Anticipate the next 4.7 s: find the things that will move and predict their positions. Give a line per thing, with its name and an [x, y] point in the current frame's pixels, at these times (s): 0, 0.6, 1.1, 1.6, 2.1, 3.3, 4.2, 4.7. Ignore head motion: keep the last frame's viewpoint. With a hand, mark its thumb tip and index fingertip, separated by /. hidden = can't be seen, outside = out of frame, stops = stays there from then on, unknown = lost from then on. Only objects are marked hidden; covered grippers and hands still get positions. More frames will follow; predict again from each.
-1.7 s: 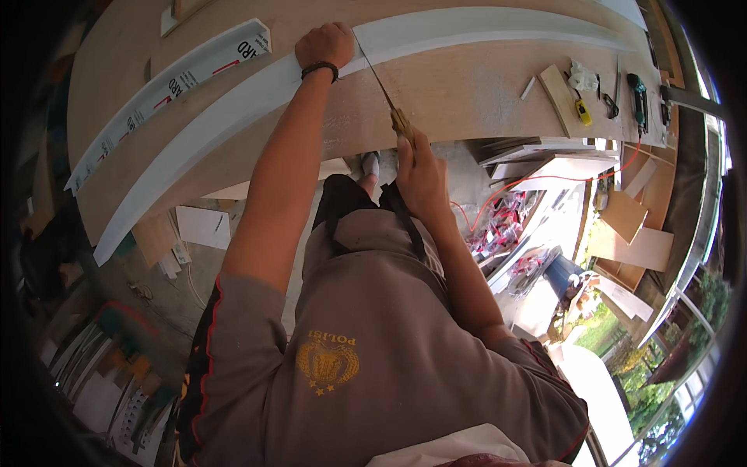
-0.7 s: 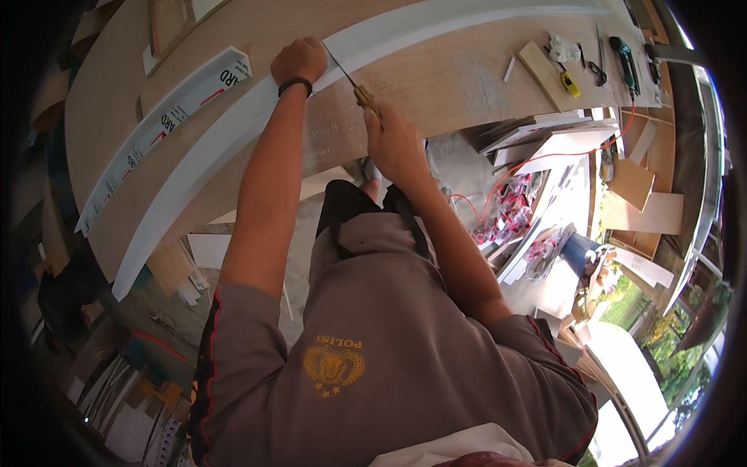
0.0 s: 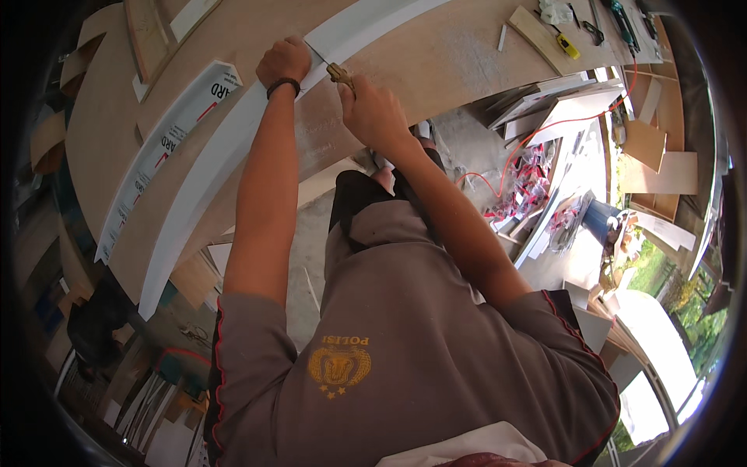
hand saw with yellow-brown handle: [331, 69] [372, 113] [341, 75] [335, 73] [335, 73] [382, 78] [335, 74] [337, 76]
long white L-shaped PVC strip with print: [212, 163] [215, 169] [216, 158] [208, 166] [206, 165] [202, 177] [195, 178] [196, 172]
left hand: [289, 41]/[288, 57] [286, 44]/[286, 61] [289, 41]/[289, 57] [287, 40]/[287, 56] [288, 39]/[288, 55] [322, 82]/[296, 54] [315, 80]/[289, 49] [312, 72]/[291, 53]
right hand: [351, 102]/[361, 95] [377, 129]/[385, 130] [359, 105]/[367, 106] [353, 98]/[362, 100] [351, 98]/[362, 101] [408, 107]/[408, 101] [351, 98]/[355, 89] [351, 98]/[358, 92]

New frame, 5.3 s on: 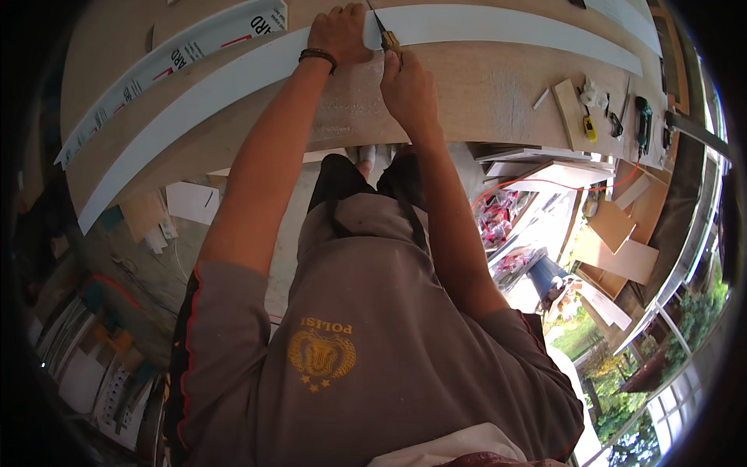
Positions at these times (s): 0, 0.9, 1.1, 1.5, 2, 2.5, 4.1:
hand saw with yellow-brown handle: [385, 35] [391, 57] [403, 97] [408, 105] [392, 63] [391, 60] [475, 62]
left hand: [363, 47]/[355, 17] [365, 49]/[351, 13] [360, 48]/[348, 15] [360, 46]/[350, 16] [362, 44]/[350, 13] [358, 48]/[347, 14] [366, 42]/[350, 42]
right hand: [392, 65]/[399, 74] [400, 84]/[403, 87] [412, 117]/[412, 119] [411, 121]/[412, 121] [397, 99]/[401, 97] [391, 94]/[397, 96] [538, 101]/[556, 92]

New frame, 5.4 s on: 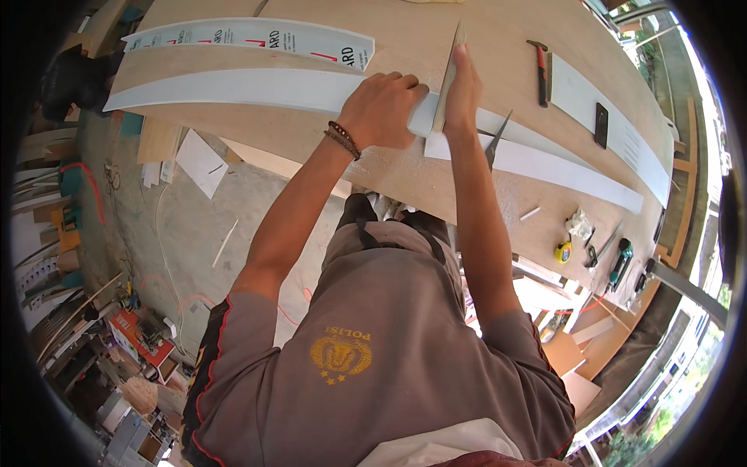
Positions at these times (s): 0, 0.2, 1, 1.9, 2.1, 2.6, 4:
long white L-shaped PVC strip with print: [251, 88] [244, 95] [249, 97] [301, 88] [313, 86] [327, 77] [348, 61]
flat wooden sanding block: [449, 79] [450, 108] [447, 123] [477, 155] [488, 97] [507, 135] [521, 116]
left hand: [406, 127]/[420, 93] [403, 133]/[415, 97] [403, 137]/[419, 103] [397, 114]/[427, 81] [404, 114]/[434, 80] [418, 106]/[451, 70] [450, 102]/[472, 73]
right hand: [458, 51]/[450, 41] [466, 87]/[463, 75] [441, 93]/[451, 78] [444, 123]/[458, 97] [465, 68]/[473, 56] [456, 127]/[471, 100] [492, 85]/[488, 71]

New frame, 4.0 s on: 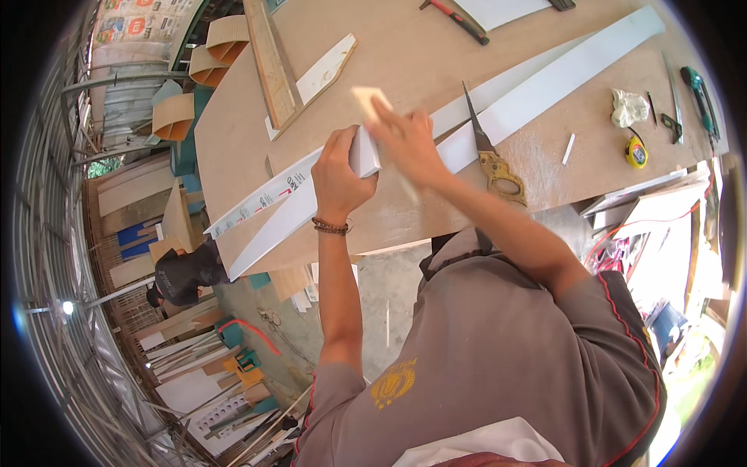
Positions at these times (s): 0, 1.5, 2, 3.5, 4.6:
long white L-shaped PVC strip with print: [284, 219] [264, 299] [252, 308] [288, 263] [269, 261]
flat wooden sanding block: [388, 140] [411, 218] [381, 214] [417, 205] [404, 188]
left hand: [372, 164]/[359, 133] [391, 214]/[420, 197] [390, 208]/[411, 192] [383, 214]/[372, 170] [370, 209]/[364, 166]
right hand: [369, 130]/[377, 107] [461, 188]/[423, 197] [453, 165]/[441, 130] [419, 178]/[409, 160] [422, 186]/[415, 153]

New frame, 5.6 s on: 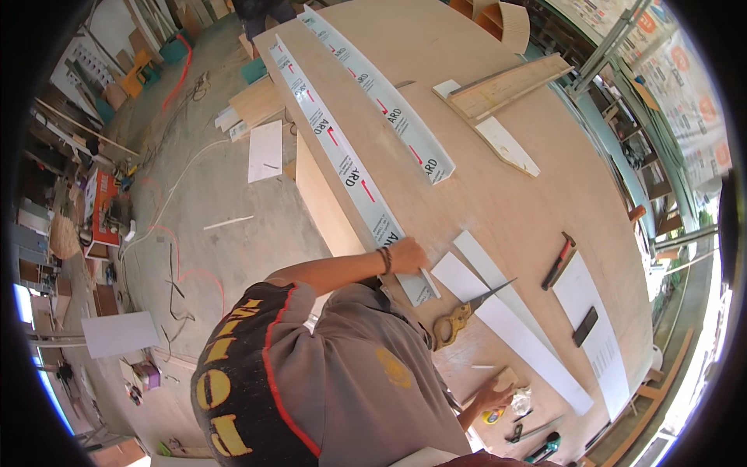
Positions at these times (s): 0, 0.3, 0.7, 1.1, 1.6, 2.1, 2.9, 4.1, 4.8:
long white L-shaped PVC strip with print: [344, 161] [348, 172] [333, 178] [312, 143] [288, 111] [275, 119] [275, 119] [275, 119] hidden
long white L-shaped PVC strip with print: [385, 103] [385, 103] [385, 103] [385, 103] [366, 84] [375, 117] [334, 146] [337, 145] [348, 162]
left hand: [415, 271]/[414, 267] [363, 206]/[353, 180] [381, 242]/[375, 218] [366, 204]/[355, 183] [368, 198]/[360, 177] [365, 137]/[380, 145] [342, 159]/[353, 164] [339, 152]/[340, 179] [376, 235]/[375, 247]
right hand: [498, 380]/[514, 383] [499, 334]/[515, 330] [413, 274]/[421, 258] [437, 223]/[448, 215] [446, 171]/[452, 168] [480, 283]/[487, 278] [452, 316]/[460, 309] [417, 272]/[429, 261] [422, 265]/[431, 258]

